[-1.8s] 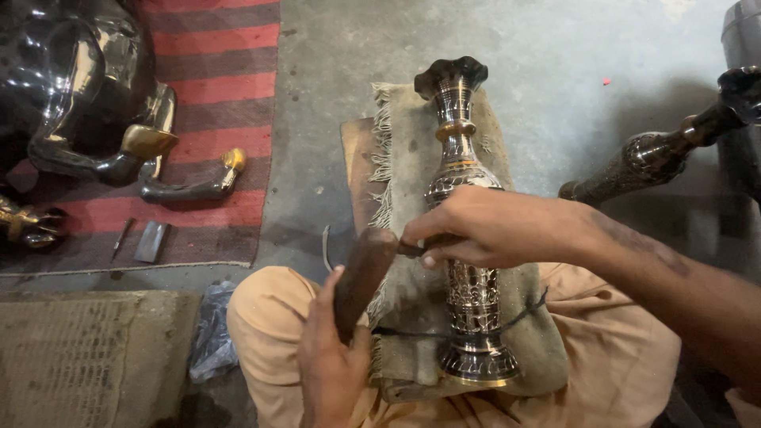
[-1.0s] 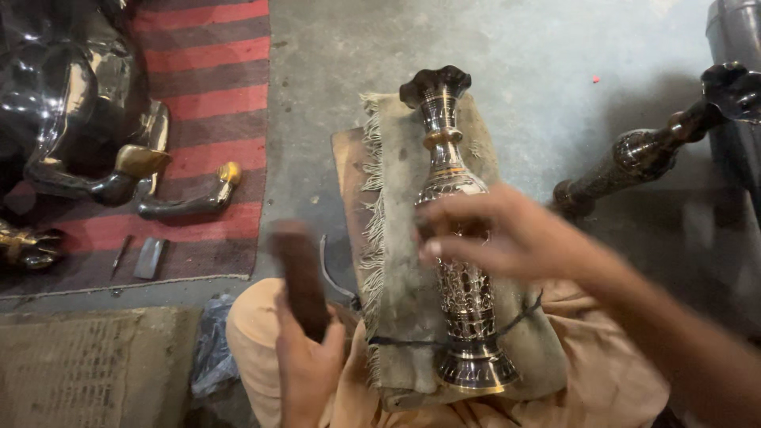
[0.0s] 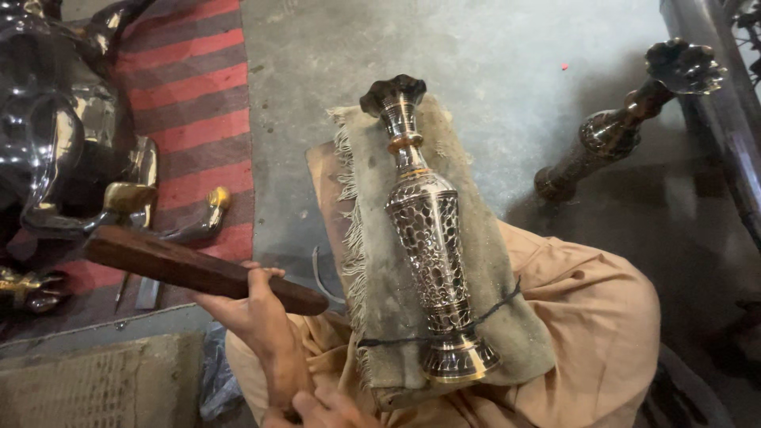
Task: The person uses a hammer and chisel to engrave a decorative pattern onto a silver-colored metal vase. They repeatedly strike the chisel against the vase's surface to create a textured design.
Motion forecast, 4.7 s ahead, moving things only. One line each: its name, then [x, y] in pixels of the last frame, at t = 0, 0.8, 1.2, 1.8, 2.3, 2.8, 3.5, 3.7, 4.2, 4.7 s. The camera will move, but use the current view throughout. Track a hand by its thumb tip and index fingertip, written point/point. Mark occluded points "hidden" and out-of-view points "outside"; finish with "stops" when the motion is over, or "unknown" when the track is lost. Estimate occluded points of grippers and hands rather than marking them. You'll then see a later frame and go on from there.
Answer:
dark wooden mallet stick: [204, 271] [180, 275] [266, 321] [316, 273] [355, 224] [318, 214] [361, 204] [362, 201] [316, 196] [352, 190]
small metal chisel with red band: hidden hidden [504, 255] [456, 253] [450, 253] [447, 251] [442, 248] [442, 246] [434, 254] [440, 246]
left hand: [257, 268]/[195, 262] [243, 265]/[166, 265] [310, 339]/[255, 318] [316, 315]/[302, 249] [317, 252]/[358, 181] [313, 221]/[367, 169] [321, 218]/[363, 161] [317, 221]/[359, 164] [314, 206]/[360, 154] [313, 209]/[353, 147]
right hand: [374, 310]/[362, 301] [423, 300]/[410, 290] [513, 267]/[504, 249] [450, 266]/[451, 244] [446, 267]/[451, 244] [439, 267]/[443, 248] [438, 265]/[440, 241] [442, 266]/[443, 241] [439, 266]/[438, 247] [445, 262]/[440, 238]

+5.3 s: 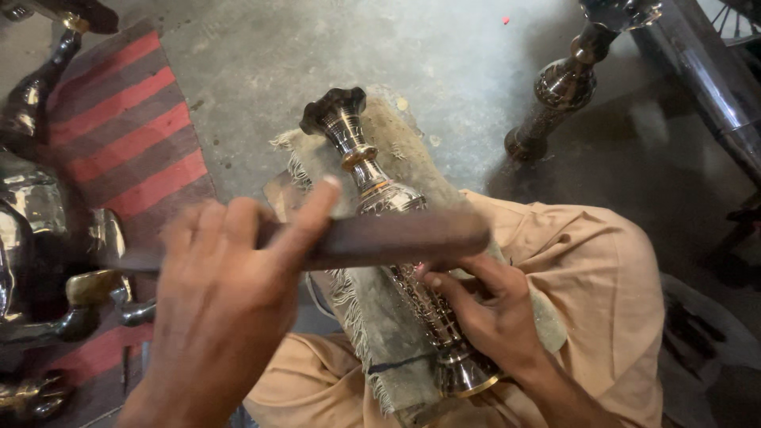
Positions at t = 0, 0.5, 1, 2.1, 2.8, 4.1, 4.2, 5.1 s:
dark wooden mallet stick: [309, 246] [305, 320] [298, 390] [331, 315] [310, 306] [319, 298] [318, 302] [316, 324]
small metal chisel with red band: [427, 269] [459, 234] [407, 268] [410, 264] [409, 265] [406, 264] [409, 263] [394, 273]
left hand: [290, 259]/[330, 181] [310, 354]/[282, 306] [339, 414]/[303, 385] [325, 358]/[301, 287] [321, 338]/[279, 284] [311, 336]/[295, 272] [302, 333]/[290, 270] [315, 354]/[295, 301]
right hand: [435, 280]/[428, 260] [458, 248]/[445, 233] [423, 286]/[395, 267] [428, 284]/[407, 272] [428, 282]/[405, 266] [429, 281]/[400, 263] [427, 279]/[396, 266] [421, 290]/[393, 281]

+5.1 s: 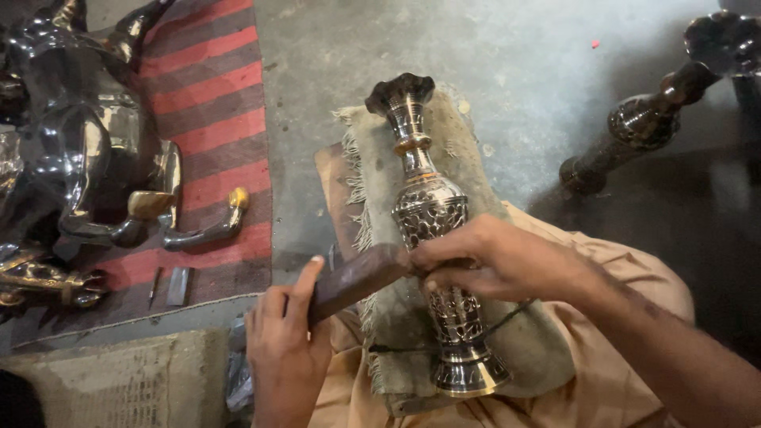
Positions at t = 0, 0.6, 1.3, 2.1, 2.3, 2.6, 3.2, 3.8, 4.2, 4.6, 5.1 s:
dark wooden mallet stick: [329, 292] [270, 320] [320, 296] [311, 288] [310, 291] [316, 289] [316, 287] [320, 285] [323, 286] [327, 285] [331, 285]
small metal chisel with red band: [415, 264] [418, 251] [404, 262] [405, 257] [402, 259] [400, 260] [402, 256] [404, 256] [407, 258] stops
left hand: [322, 320]/[317, 265] [343, 315]/[293, 278] [334, 328]/[305, 274] [330, 323]/[297, 280] [331, 323]/[296, 276] [322, 320]/[297, 265] [320, 313]/[302, 264] [321, 317]/[302, 265] [320, 314]/[309, 264] [322, 320]/[312, 260] [327, 319]/[319, 259]
right hand: [437, 287]/[413, 271] [431, 275]/[413, 250] [416, 283]/[395, 264] [416, 282]/[399, 260] [410, 283]/[393, 259] [409, 284]/[392, 261] [421, 280]/[402, 263] [421, 282]/[399, 257] [419, 278]/[397, 255] [421, 280]/[400, 259] [424, 285]/[402, 260]

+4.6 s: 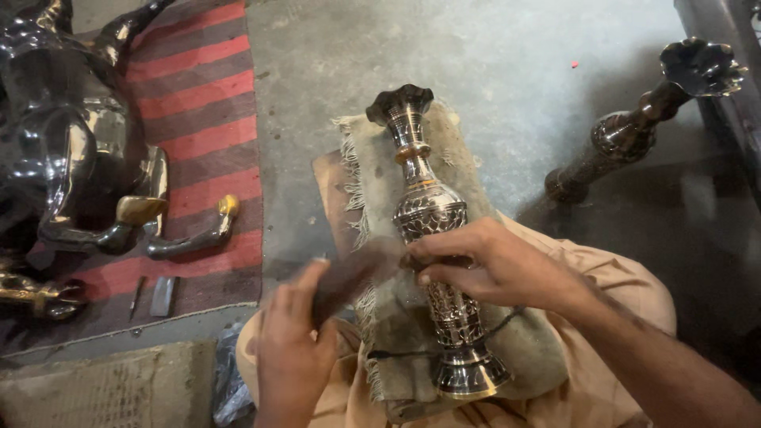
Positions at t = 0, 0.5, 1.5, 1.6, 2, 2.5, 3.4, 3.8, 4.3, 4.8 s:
dark wooden mallet stick: [335, 287] [335, 288] [338, 329] [338, 329] [323, 325] [318, 293] [297, 273] [297, 269] [309, 250] [299, 255]
small metal chisel with red band: [413, 260] [417, 263] [500, 246] [495, 250] [421, 252] [423, 256] [420, 269] [419, 267] [418, 256] [426, 262]
left hand: [326, 323]/[318, 262] [328, 323]/[322, 263] [522, 395]/[530, 375] [518, 397]/[527, 383] [367, 323]/[352, 291] [324, 334]/[309, 287] [289, 287]/[299, 233] [290, 280]/[301, 231] [296, 276]/[302, 224] [292, 262]/[305, 216]
right hand: [427, 281]/[406, 260] [430, 286]/[408, 262] [498, 254]/[496, 233] [495, 255]/[490, 235] [426, 274]/[416, 237] [422, 275]/[416, 248] [427, 276]/[417, 254] [424, 276]/[418, 257] [429, 277]/[417, 249] [430, 275]/[421, 250]

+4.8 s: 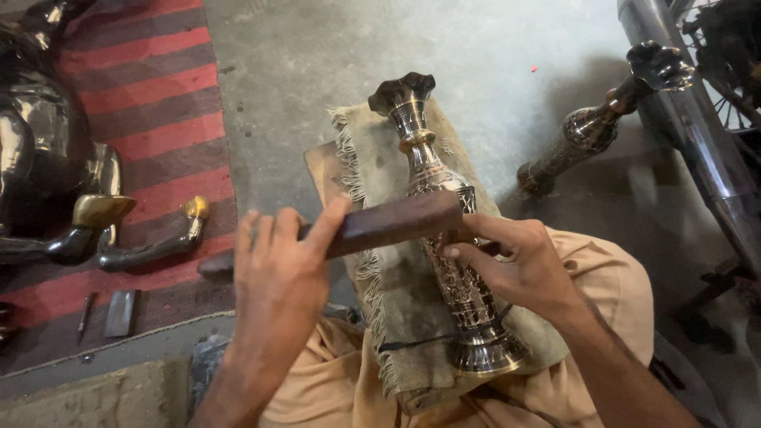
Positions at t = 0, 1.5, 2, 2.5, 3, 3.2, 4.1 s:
dark wooden mallet stick: [338, 235] [299, 244] [372, 241] [364, 254] [375, 237] [372, 239] [379, 216]
small metal chisel with red band: [451, 241] [474, 238] [461, 243] [462, 243] [462, 243] [464, 247] [460, 242]
left hand: [320, 246]/[342, 196] [353, 284]/[312, 227] [338, 278]/[353, 213] [341, 273]/[376, 206] [332, 268]/[365, 204] [333, 259]/[363, 199] [341, 247]/[369, 185]
right hand: [455, 254]/[446, 229] [471, 254]/[463, 222] [467, 259]/[460, 231] [464, 263]/[463, 242] [465, 261]/[462, 235] [463, 262]/[460, 243] [468, 259]/[460, 233]

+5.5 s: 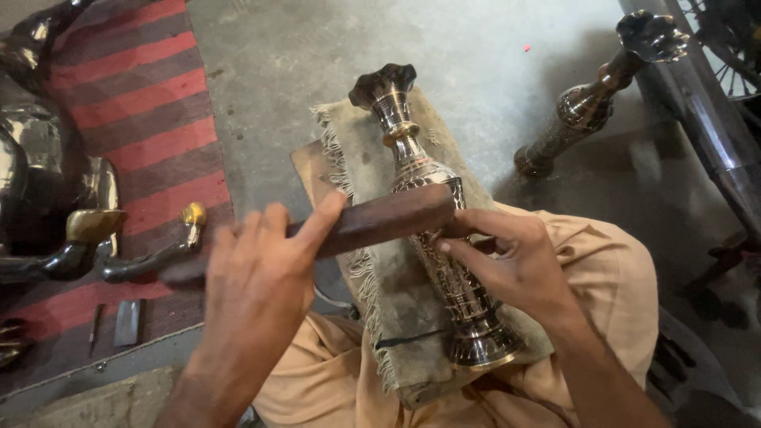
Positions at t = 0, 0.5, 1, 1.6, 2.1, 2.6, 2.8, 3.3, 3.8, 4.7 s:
dark wooden mallet stick: [319, 235] [329, 243] [353, 264] [317, 264] [351, 258] [325, 266] [338, 255] [323, 251] [343, 241] [314, 242]
small metal chisel with red band: [445, 234] [488, 238] [459, 252] hidden hidden hidden [455, 259] [452, 259] [449, 259] hidden
left hand: [300, 252]/[335, 190] [330, 297]/[306, 228] [336, 309]/[326, 246] [305, 274]/[348, 214] [306, 269]/[345, 216] [311, 272]/[335, 213] [313, 268]/[333, 209] [312, 255]/[345, 207] [310, 251]/[348, 201] [316, 244]/[358, 187]
right hand: [448, 251]/[443, 226] [488, 239]/[487, 216] [463, 267]/[464, 241] [456, 270]/[460, 251] [458, 270]/[462, 248] [459, 271]/[456, 250] [458, 271]/[455, 244] [458, 269]/[454, 248] [455, 270]/[450, 252] [456, 264]/[453, 238]

